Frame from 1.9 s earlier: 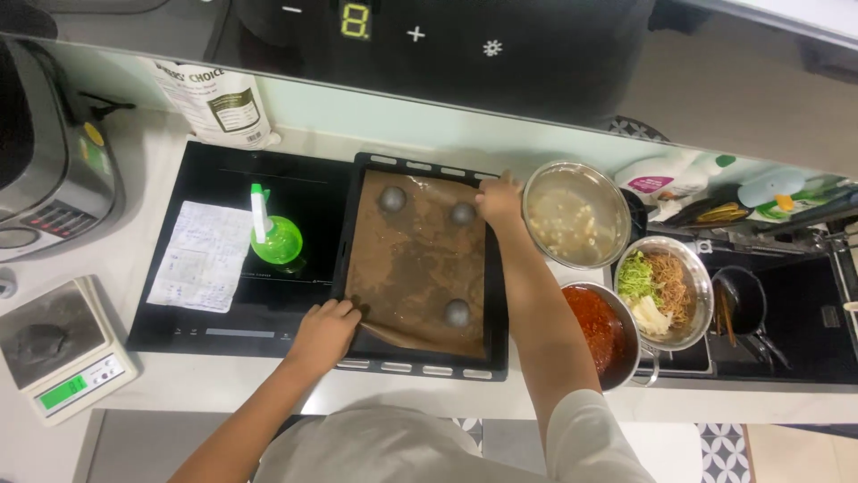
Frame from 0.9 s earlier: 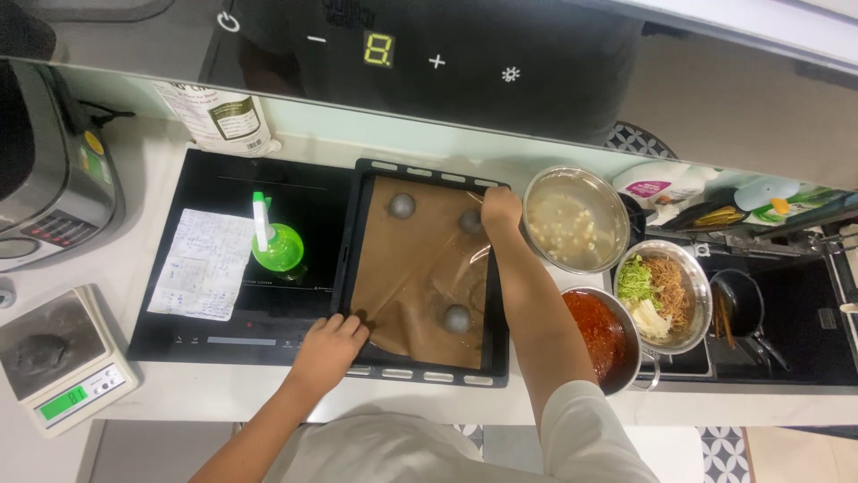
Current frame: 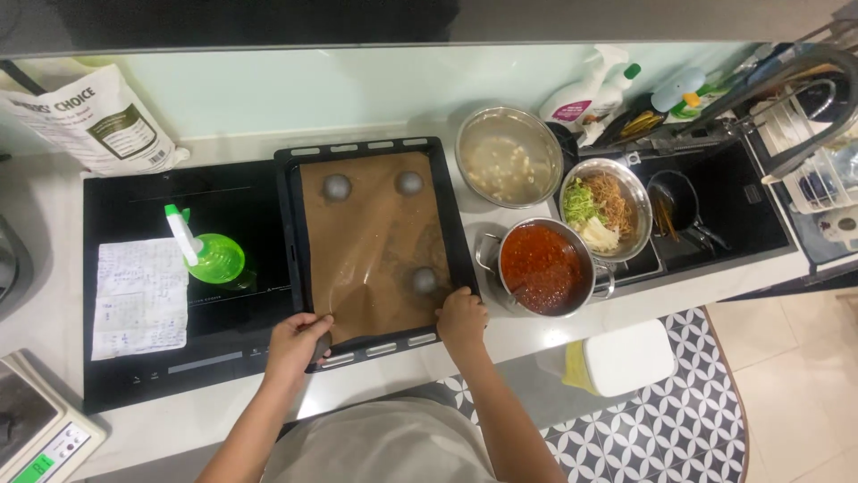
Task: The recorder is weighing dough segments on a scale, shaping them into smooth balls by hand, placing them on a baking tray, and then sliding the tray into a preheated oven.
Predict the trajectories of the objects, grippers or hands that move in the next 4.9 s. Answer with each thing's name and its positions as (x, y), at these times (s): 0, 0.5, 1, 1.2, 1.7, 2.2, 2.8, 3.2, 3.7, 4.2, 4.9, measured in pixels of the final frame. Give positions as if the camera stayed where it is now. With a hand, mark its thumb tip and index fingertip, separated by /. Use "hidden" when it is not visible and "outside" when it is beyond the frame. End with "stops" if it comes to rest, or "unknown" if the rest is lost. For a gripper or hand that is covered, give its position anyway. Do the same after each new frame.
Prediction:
dark dough ball: (320, 346) (312, 348) hidden hidden hidden hidden hidden (335, 234) hidden hidden (363, 326)
left hand: (329, 318)/(329, 325) (325, 318)/(324, 327) (326, 323)/(320, 332) (327, 325)/(321, 340) (326, 329)/(315, 339) (345, 289)/(349, 252) (325, 251)/(309, 218) (343, 206)/(348, 224) (402, 318)/(403, 299) (401, 355)/(399, 331) (395, 352)/(395, 327)
right hand: (438, 312)/(462, 302) (451, 302)/(456, 310) (457, 304)/(464, 314) (456, 306)/(462, 315) (440, 285)/(447, 273) (421, 237)/(409, 229) (386, 234)/(373, 206) (358, 196)/(348, 209) (423, 213)/(313, 216) (422, 239)/(301, 247) (419, 266)/(298, 274)

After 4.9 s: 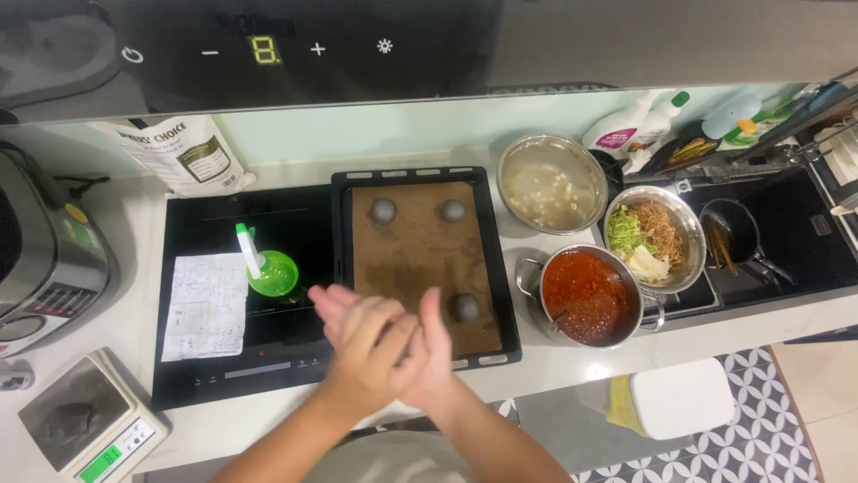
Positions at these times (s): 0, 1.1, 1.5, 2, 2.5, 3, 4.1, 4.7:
dark dough ball: (393, 338) (394, 343) (390, 342) (386, 341) (381, 341) (375, 353) (421, 313) (429, 242)
left hand: (422, 366)/(422, 341) (426, 366)/(424, 353) (428, 375)/(430, 352) (431, 366)/(423, 347) (417, 360)/(410, 339) (406, 354)/(399, 339) (423, 328)/(426, 308) (428, 258)/(430, 233)
right hand: (447, 284)/(337, 286) (442, 279)/(334, 284) (450, 270)/(339, 274) (440, 277)/(330, 285) (434, 279)/(321, 290) (429, 281)/(325, 291) (461, 291)/(405, 303) (480, 335)/(468, 333)

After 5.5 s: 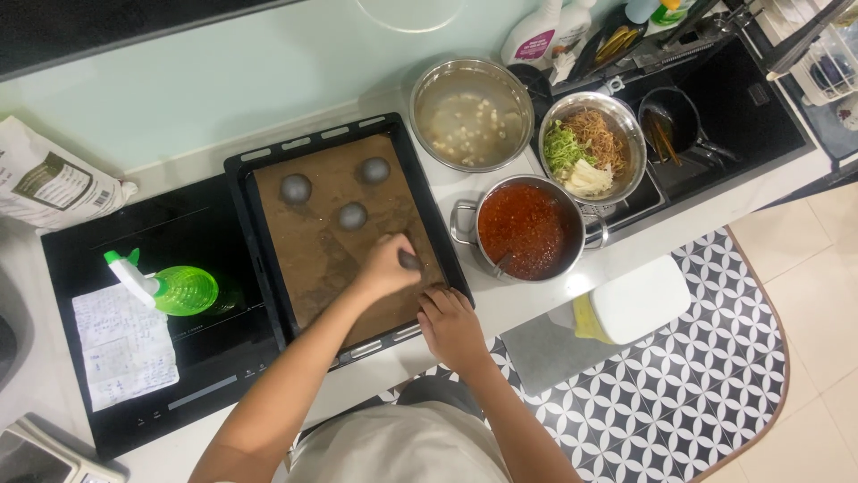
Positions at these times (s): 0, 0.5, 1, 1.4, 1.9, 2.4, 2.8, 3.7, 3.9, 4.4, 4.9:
dark dough ball: (408, 260) hidden hidden hidden hidden (348, 336) (348, 334) (316, 274) (314, 275) (324, 280) (324, 280)
left hand: (414, 273)/(407, 255) (435, 349)/(433, 322) (381, 362)/(378, 342) (380, 372)/(371, 354) (392, 366)/(383, 349) (366, 340)/(344, 309) (365, 354)/(351, 311) (325, 286)/(303, 253) (328, 293)/(287, 254) outside/(142, 479) outside
right hand: (421, 316)/(420, 298) (427, 254)/(340, 256) (375, 273)/(259, 304) (396, 258)/(280, 275) (382, 258)/(269, 286) (366, 264)/(257, 297) (368, 260)/(291, 293) (390, 288)/(361, 305) (383, 296)/(363, 309) (246, 361)/(258, 376) outside

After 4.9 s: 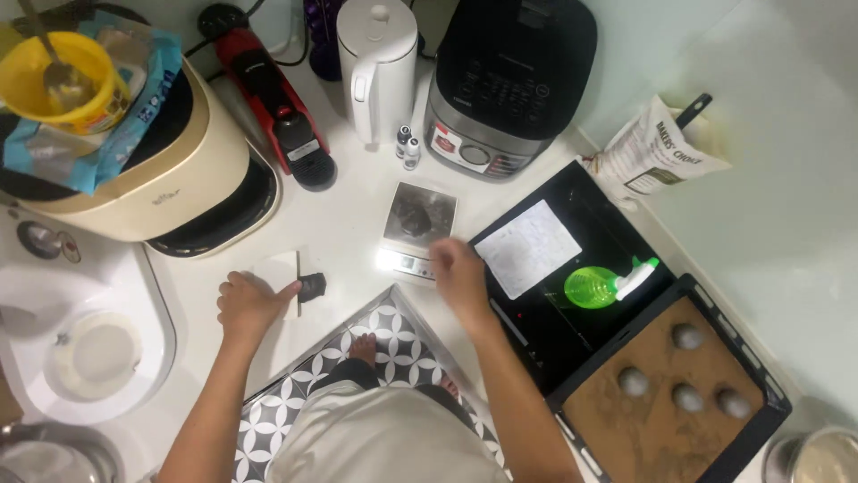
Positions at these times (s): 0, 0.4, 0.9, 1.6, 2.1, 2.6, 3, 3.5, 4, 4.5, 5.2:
dark dough ball: (688, 397) (688, 397) (688, 397) (688, 397) (688, 397) (688, 397) (688, 397) (688, 397) (688, 397) (688, 397) (707, 385)
dark dough ball: (417, 219) (408, 225) (407, 179) (557, 389) (601, 462) (605, 476) outside outside outside stops
left hand: (301, 287)/(238, 280) (400, 239)/(400, 211) (416, 190)/(419, 179) (611, 431)/(638, 395) outside (621, 475)/(627, 461) (704, 403)/(703, 392) (676, 350)/(716, 355) (706, 341)/(702, 330) (715, 393)/(750, 365) (704, 404)/(715, 385)
right hand: (434, 250)/(436, 247) (422, 249)/(419, 246) (433, 282)/(441, 258) (647, 409)/(573, 342) outside/(681, 379) (760, 468)/(644, 364) outside/(650, 433) outside outside stops

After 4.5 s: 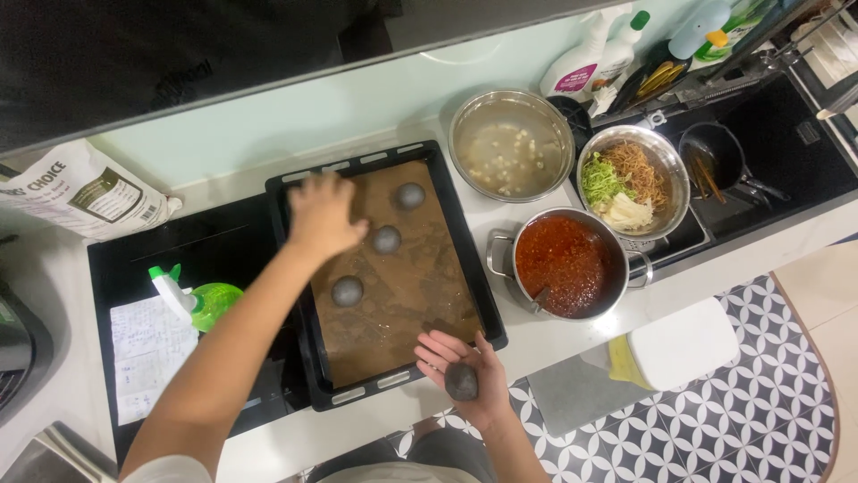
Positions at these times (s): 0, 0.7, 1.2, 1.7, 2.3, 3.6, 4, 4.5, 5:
dark dough ball: (346, 291) (346, 291) (346, 291) (346, 291) (354, 291) (425, 242) stops
dark dough ball: (386, 239) (376, 219) (379, 228) (341, 238) (339, 251) (343, 257) (336, 262) stops
left hand: (365, 230)/(353, 186) (387, 233)/(375, 215) (388, 246)/(379, 218) (353, 252)/(339, 234) (366, 305)/(348, 268) (348, 275)/(346, 248) (394, 242)/(382, 208) (415, 205)/(417, 185) (425, 205)/(414, 162)

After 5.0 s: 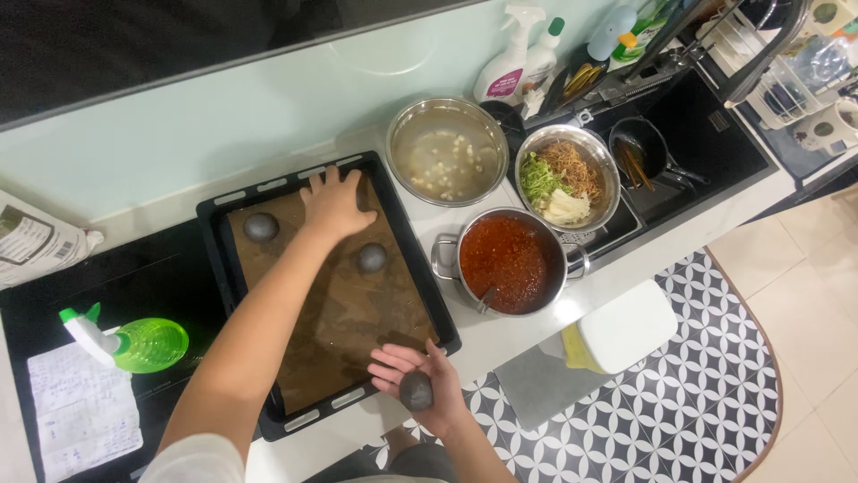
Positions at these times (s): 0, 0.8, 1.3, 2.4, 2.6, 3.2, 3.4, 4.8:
dark dough ball: (280, 285) (280, 285) (280, 285) (280, 285) (280, 285) (288, 284) hidden (243, 321)
dark dough ball: (416, 390) (417, 390) (416, 388) (416, 389) (415, 390) (418, 388) (418, 389) outside
left hand: (369, 219)/(353, 177) (366, 221)/(351, 184) (363, 208)/(351, 190) (288, 234)/(267, 218) (291, 235)/(261, 220) (305, 299)/(292, 271) (332, 288)/(310, 249) outside
right hand: (430, 339)/(385, 346) (431, 339)/(386, 345) (432, 338)/(387, 344) (429, 338)/(384, 347) (428, 338)/(384, 348) (429, 339)/(386, 348) (429, 339)/(387, 348) (192, 401)/outside

